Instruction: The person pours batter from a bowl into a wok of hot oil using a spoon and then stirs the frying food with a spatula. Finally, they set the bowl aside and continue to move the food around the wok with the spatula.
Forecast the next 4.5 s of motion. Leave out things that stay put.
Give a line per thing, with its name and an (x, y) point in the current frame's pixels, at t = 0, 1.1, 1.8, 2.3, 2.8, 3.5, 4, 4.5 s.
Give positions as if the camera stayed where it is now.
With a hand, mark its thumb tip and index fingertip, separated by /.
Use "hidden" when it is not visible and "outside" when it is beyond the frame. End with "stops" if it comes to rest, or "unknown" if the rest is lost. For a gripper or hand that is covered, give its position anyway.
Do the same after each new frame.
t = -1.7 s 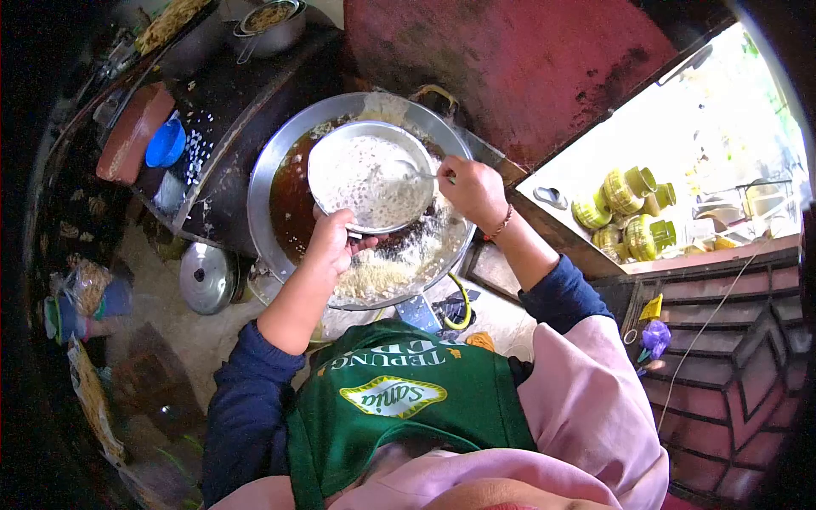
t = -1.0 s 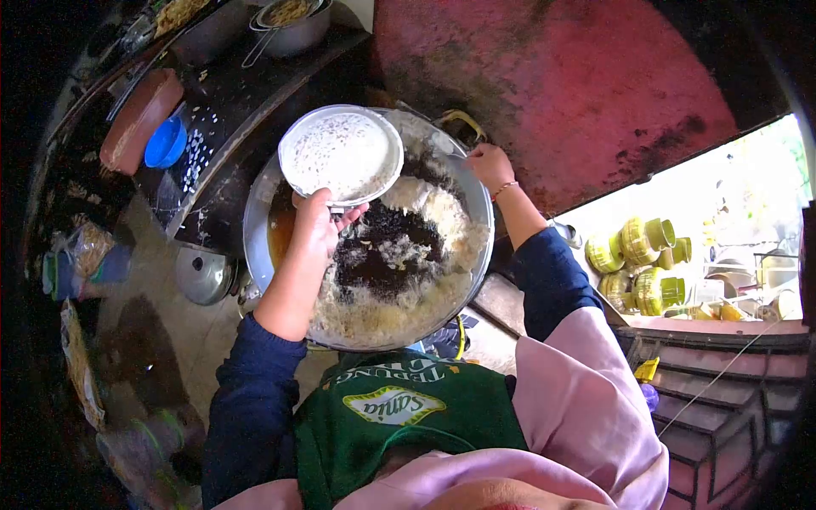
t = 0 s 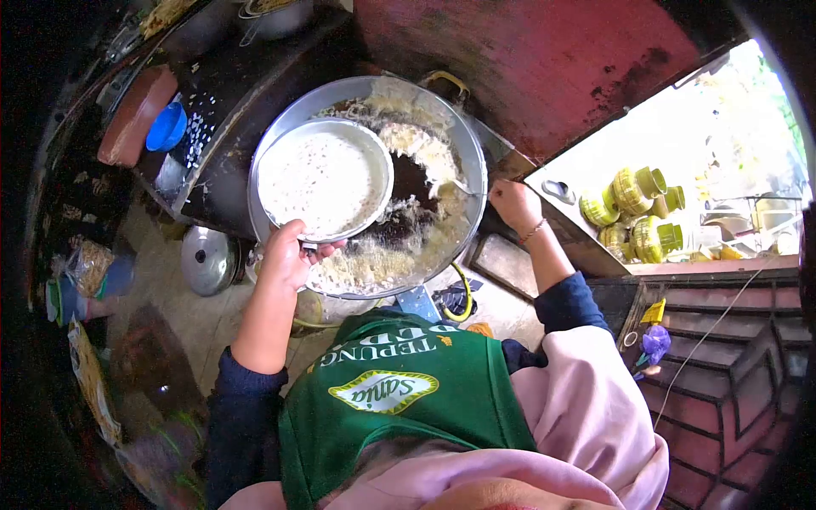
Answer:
metal bowl of white batter: (325, 180) (395, 141) (345, 156) (369, 195) (395, 182) (319, 172) (236, 248) (211, 286)
metal spoon: (469, 191) (456, 142) (480, 155) (408, 210) (447, 198) (486, 210) (454, 238) (397, 290)
left hand: (303, 219)/(319, 211) (385, 167)/(375, 158) (323, 191)/(334, 186) (344, 230)/(355, 225) (375, 215)/(380, 208) (295, 214)/(310, 206) (225, 301)/(239, 280) (206, 336)/(222, 317)
right hand: (496, 193)/(499, 194) (481, 154)/(482, 154) (495, 167)/(490, 164) (426, 211)/(430, 207) (473, 211)/(477, 211) (497, 217)/(496, 219) (473, 245)/(476, 244) (418, 294)/(423, 293)

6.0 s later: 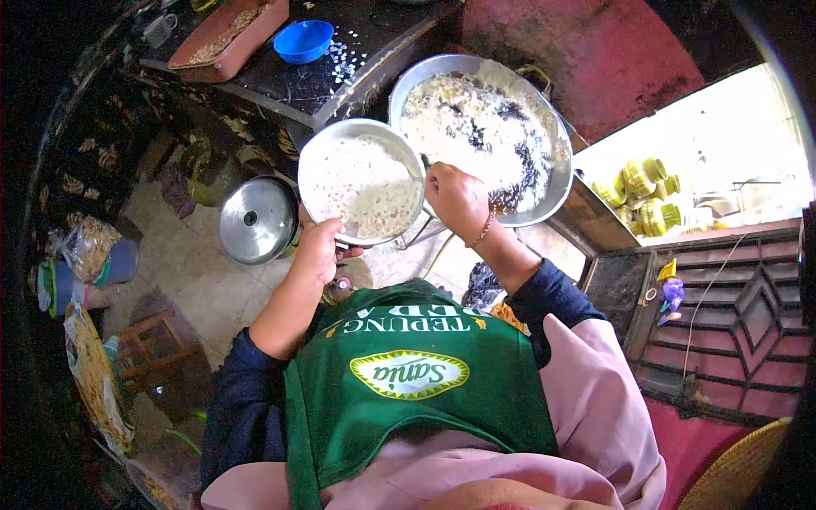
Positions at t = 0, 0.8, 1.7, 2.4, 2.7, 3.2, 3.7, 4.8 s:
metal bowl of white batter: (361, 181) (343, 169) (398, 185) (396, 176) (386, 166) (431, 183) (487, 204) (480, 192)
metal spoon: (416, 180) (483, 216) (444, 214) (507, 207) (533, 226) (537, 201) (530, 189) (553, 206)
left hand: (340, 221)/(334, 202) (320, 207)/(331, 198) (373, 225)/(376, 212) (378, 215)/(376, 201) (369, 204)/(371, 194) (412, 221)/(409, 208) (467, 239)/(463, 225) (473, 232)/(467, 219)
right hand: (433, 179)/(437, 182) (504, 226)/(506, 225) (475, 214)/(471, 210) (519, 210)/(518, 209) (549, 229)/(550, 229) (559, 210)/(557, 211) (551, 202)/(551, 199) (566, 210)/(564, 206)

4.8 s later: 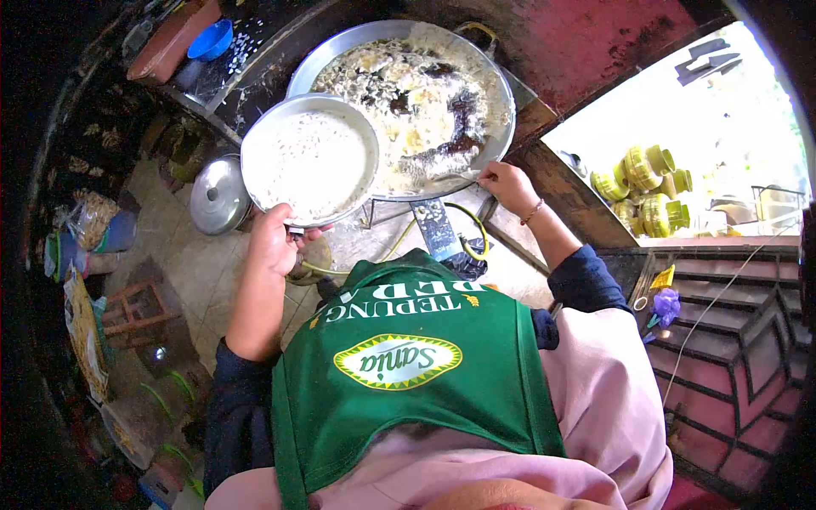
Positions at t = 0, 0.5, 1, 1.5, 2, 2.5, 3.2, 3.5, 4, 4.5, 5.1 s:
metal bowl of white batter: (311, 159) (383, 166) (401, 162) (344, 148) (328, 131) (346, 87) (284, 61) (247, 92) (253, 107) (278, 88) (261, 87)
metal spoon: (467, 177) (408, 156) (446, 159) (509, 150) (497, 128) (389, 61) (394, 23) (419, 17) (385, 16) (319, 54) (344, 33)
left hand: (291, 204)/(304, 190) (357, 205)/(363, 190) (371, 199)/(379, 185) (320, 187)/(334, 180) (297, 168)/(315, 160) (322, 116)/(333, 112) (278, 90)/(281, 86) (232, 127)/(247, 122) (236, 148)/(248, 133) (259, 125)/(261, 116) (253, 119)/(256, 111)
right hand: (483, 181)/(485, 177) (440, 160)/(440, 156) (478, 157)/(478, 154) (528, 148)/(526, 144) (520, 132)/(520, 130) (414, 59)/(415, 56) (410, 17)/(412, 16) (431, 11)/(435, 12) (394, 7)/(396, 10) (336, 46)/(340, 45) (354, 27)/(357, 26)

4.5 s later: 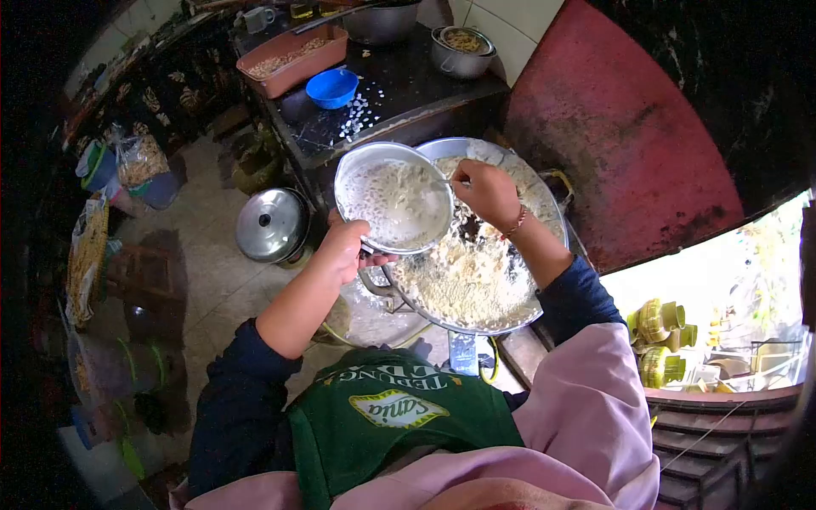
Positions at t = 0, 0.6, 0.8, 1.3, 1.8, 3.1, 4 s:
metal bowl of white batter: (394, 198) (374, 182) (355, 185) (344, 201) (367, 204) (319, 225) (312, 209)
metal spoon: (440, 182) (456, 151) (469, 142) (453, 138) (378, 194) (450, 138) (352, 214)
left hand: (369, 229)/(367, 212) (361, 214)/(360, 200) (340, 220)/(346, 208) (324, 238)/(330, 221) (342, 237)/(341, 221) (303, 262)/(310, 251) (281, 233)/(287, 213)
right hand: (458, 183)/(461, 182) (466, 151)/(468, 149) (479, 141)/(482, 138) (471, 132)/(471, 133) (399, 192)/(401, 187) (459, 133)/(460, 132) (364, 221)/(367, 219)

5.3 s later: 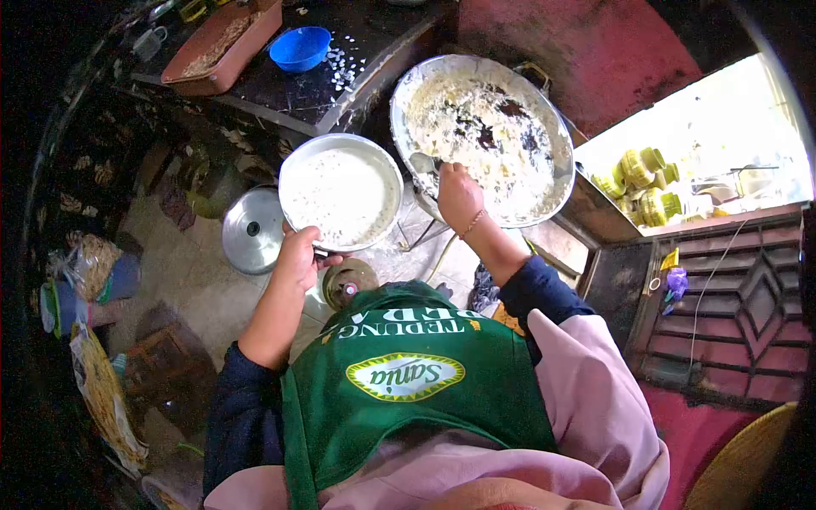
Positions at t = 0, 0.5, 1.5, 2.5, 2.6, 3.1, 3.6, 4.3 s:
metal bowl of white batter: (340, 193) (355, 189) (338, 204) (404, 214) (402, 216) (389, 225) (398, 219) (401, 216)
metal spoon: (430, 164) (395, 219) (405, 113) (524, 121) (554, 101) (561, 119) (569, 150) (525, 114)
left hand: (321, 231)/(322, 212) (333, 228)/(322, 208) (316, 244)/(310, 220) (384, 261)/(387, 243) (385, 264)/(388, 246) (386, 273)/(384, 262) (393, 268)/(394, 257) (393, 266)/(391, 253)
right hand: (448, 182)/(447, 175) (424, 215)/(423, 215) (420, 113)/(423, 114) (541, 125)/(539, 123) (557, 107)/(555, 106) (571, 118)/(570, 121) (583, 155)/(582, 157) (536, 123)/(535, 121)

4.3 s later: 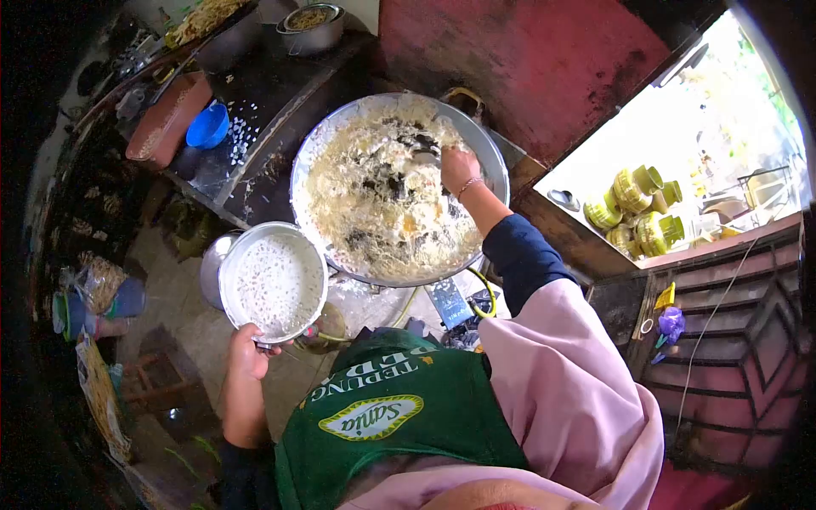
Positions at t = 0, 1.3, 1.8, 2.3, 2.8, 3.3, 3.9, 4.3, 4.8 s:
metal bowl of white batter: (273, 282) (407, 145) (398, 126) (370, 126) (385, 147) (430, 142) (417, 124) (387, 123) (398, 163)
metal spoon: (433, 152) (451, 139) (450, 116) (479, 130) (465, 109) (458, 139) (484, 138) (498, 157) (469, 155)
left hand: (257, 328)/(269, 314) (396, 172)/(398, 172) (397, 151)/(394, 152) (363, 150)/(363, 149) (376, 176)/(378, 171) (415, 167)/(408, 162) (415, 144)/(412, 143) (376, 147)/(378, 147) (384, 192)/(388, 188)
right hand: (446, 160)/(448, 157) (472, 134)/(472, 132) (470, 121)/(469, 120) (493, 133)/(496, 135) (480, 107)/(478, 109) (477, 137)/(480, 137) (499, 148)/(498, 147) (515, 163)/(515, 167) (497, 153)/(494, 151)

